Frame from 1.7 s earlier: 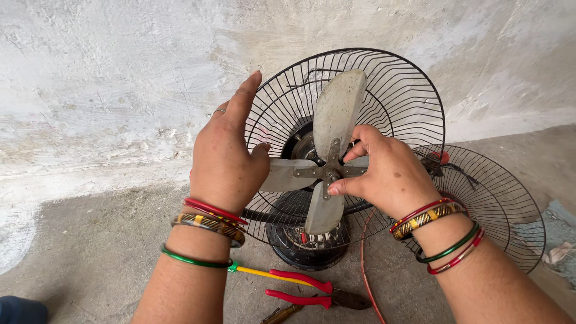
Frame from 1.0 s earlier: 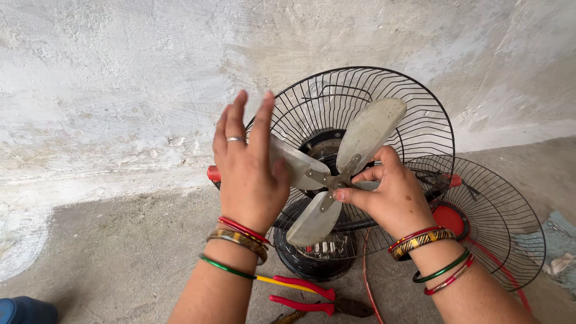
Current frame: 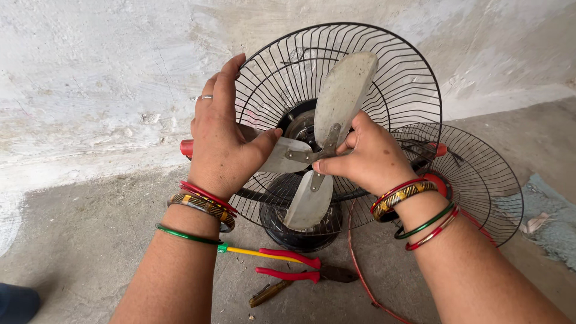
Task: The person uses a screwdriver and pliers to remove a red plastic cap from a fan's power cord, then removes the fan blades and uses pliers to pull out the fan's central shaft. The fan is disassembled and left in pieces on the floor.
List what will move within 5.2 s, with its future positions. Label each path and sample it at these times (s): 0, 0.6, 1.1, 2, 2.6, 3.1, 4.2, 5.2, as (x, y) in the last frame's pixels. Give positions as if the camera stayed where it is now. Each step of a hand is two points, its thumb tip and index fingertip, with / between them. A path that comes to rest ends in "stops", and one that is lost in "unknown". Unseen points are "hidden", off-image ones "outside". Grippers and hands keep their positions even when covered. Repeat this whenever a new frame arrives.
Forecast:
grey metal fan blade assembly: (323, 158) (324, 168) (327, 170) (317, 165) (314, 163) (317, 164) (324, 173) (326, 180)
black table fan body with rear grille: (311, 133) (310, 142) (315, 135) (297, 136) (293, 134) (330, 126) (336, 135) (331, 141)
left hand: (273, 134)/(239, 59) (273, 143)/(237, 61) (244, 105)/(228, 59) (229, 107)/(223, 89) (250, 105)/(237, 37) (299, 114)/(301, 53) (298, 74)/(314, 62) (307, 77)/(320, 66)
right hand: (318, 170)/(333, 131) (313, 178)/(346, 137) (316, 187)/(344, 153) (325, 186)/(341, 158) (315, 181)/(325, 155) (309, 186)/(334, 166) (318, 190)/(345, 171) (323, 196)/(325, 174)

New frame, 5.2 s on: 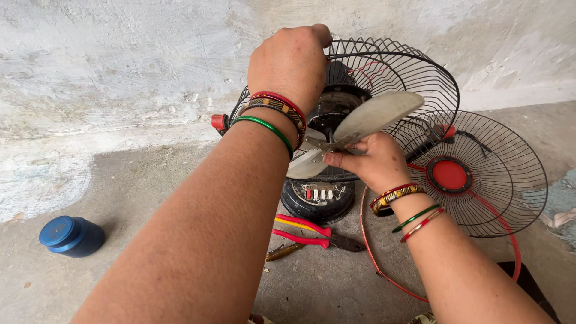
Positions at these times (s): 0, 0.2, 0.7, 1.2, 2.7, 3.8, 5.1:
grey metal fan blade assembly: (331, 147) (334, 150) (334, 150) (333, 147) (332, 150) (377, 197) (428, 226)
left hand: (313, 52)/(326, 43) (318, 51)/(328, 42) (321, 48)/(328, 41) (320, 52)/(321, 40) (375, 39)/(331, 48) (375, 27)/(326, 45) (372, 27)/(317, 54)
right hand: (327, 160)/(332, 142) (332, 155)/(332, 146) (332, 156)/(331, 141) (340, 181)/(361, 151) (335, 157)/(320, 169) (376, 211)/(380, 212) (438, 220)/(447, 223)

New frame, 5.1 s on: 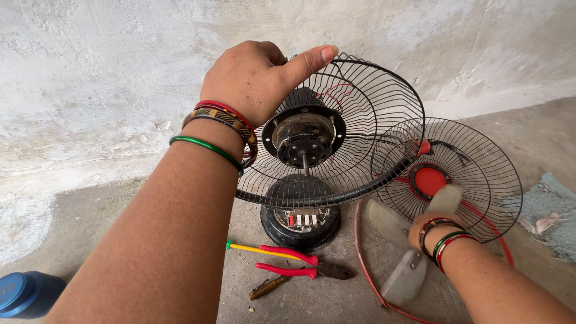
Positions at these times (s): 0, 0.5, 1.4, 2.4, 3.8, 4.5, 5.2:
grey metal fan blade assembly: (416, 243) (405, 219) (386, 214) stops
black table fan body with rear grille: (304, 138) (304, 135) (299, 132) (292, 121) (287, 132) (272, 128) (273, 126)
red-handled pliers: (310, 266) (310, 266) (310, 266) (310, 266) (310, 266) (292, 256) (317, 263)
left hand: (332, 56)/(282, 82) (331, 52)/(281, 77) (279, 68)/(257, 75) (200, 109)/(210, 89) (249, 129)/(236, 111) (233, 125)/(233, 112) (233, 123)/(233, 109)
right hand: (425, 234)/(434, 235) (408, 196)/(417, 200) (358, 102)/(384, 50) (337, 86)/(397, 34) (321, 146)/(321, 110) (304, 267)/(302, 254) (336, 278)/(328, 274)

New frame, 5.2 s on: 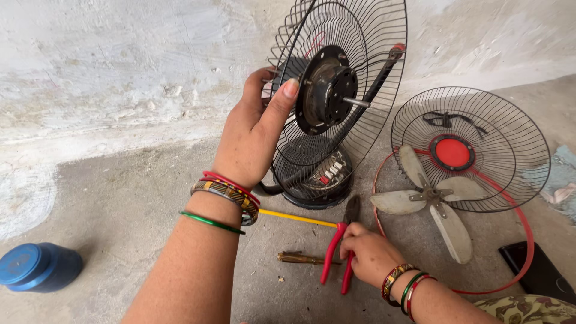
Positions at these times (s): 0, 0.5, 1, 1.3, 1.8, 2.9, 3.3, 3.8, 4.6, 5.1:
red-handled pliers: (344, 241) (351, 243) (348, 237) (368, 236) (380, 221) (362, 162) (361, 150) (360, 151) (358, 148) (365, 156)
left hand: (291, 86)/(273, 71) (293, 91)/(272, 75) (293, 91)/(272, 75) (292, 90)/(271, 75) (288, 87)/(269, 77) (289, 87)/(271, 75) (291, 87)/(270, 74) (292, 87)/(271, 76) (309, 88)/(250, 52) (337, 136)/(347, 157)
right hand: (356, 255)/(347, 252) (347, 242)/(359, 227) (330, 261)/(352, 249) (363, 244)/(364, 249) (367, 237)/(380, 240) (351, 203)/(365, 182) (365, 192)/(370, 169) (364, 193)/(363, 164) (359, 177)/(357, 139) (362, 181)/(360, 136)

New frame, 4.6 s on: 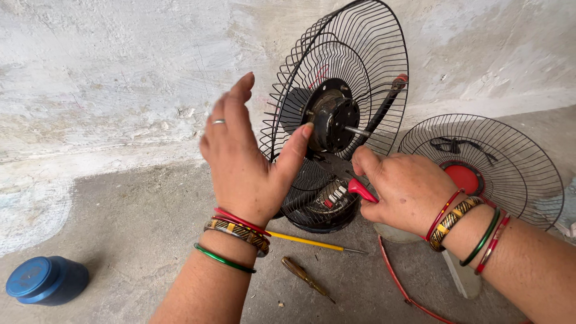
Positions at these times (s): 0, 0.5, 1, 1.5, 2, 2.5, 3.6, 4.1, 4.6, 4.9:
red-handled pliers: (356, 184) (361, 189) (370, 190) (373, 190) (380, 192) (373, 190) stops
left hand: (310, 123)/(255, 88) (342, 162)/(352, 183) (358, 158)/(362, 164) (358, 163)/(358, 167) (359, 148)/(343, 165) (319, 86)/(293, 52) (320, 84)/(299, 50) (317, 81)/(296, 49) (315, 80)/(295, 49) (313, 78)/(293, 46)
right hand: (362, 205)/(361, 167) (366, 209)/(364, 164) (376, 217)/(374, 160) (411, 167)/(372, 225) (397, 166)/(369, 219) (392, 169)/(364, 217) (388, 197)/(369, 218) (411, 190)/(379, 207) (416, 180)/(387, 203) (418, 169)/(370, 194)

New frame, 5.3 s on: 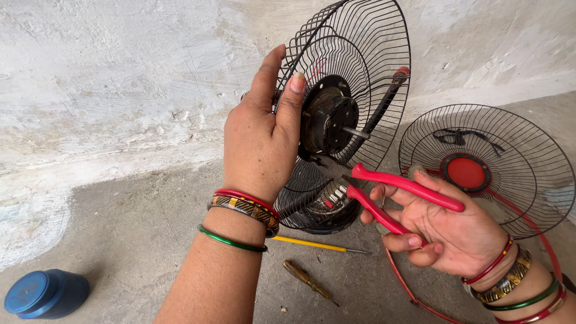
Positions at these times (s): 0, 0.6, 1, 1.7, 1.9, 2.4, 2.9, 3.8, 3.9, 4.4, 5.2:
red-handled pliers: (373, 188) (371, 184) (370, 182) (369, 181) (367, 186) (371, 183) (368, 185) (344, 170) (353, 180) (367, 234) (362, 206)
right hand: (420, 168)/(367, 187) (413, 170)/(361, 182) (399, 170)/(355, 201) (388, 173)/(372, 202) (374, 194)/(375, 204) (391, 167)/(362, 204) (362, 198)/(358, 191) (376, 198)/(363, 164) (377, 218)/(375, 170) (368, 258)/(357, 226) (385, 190)/(335, 209)

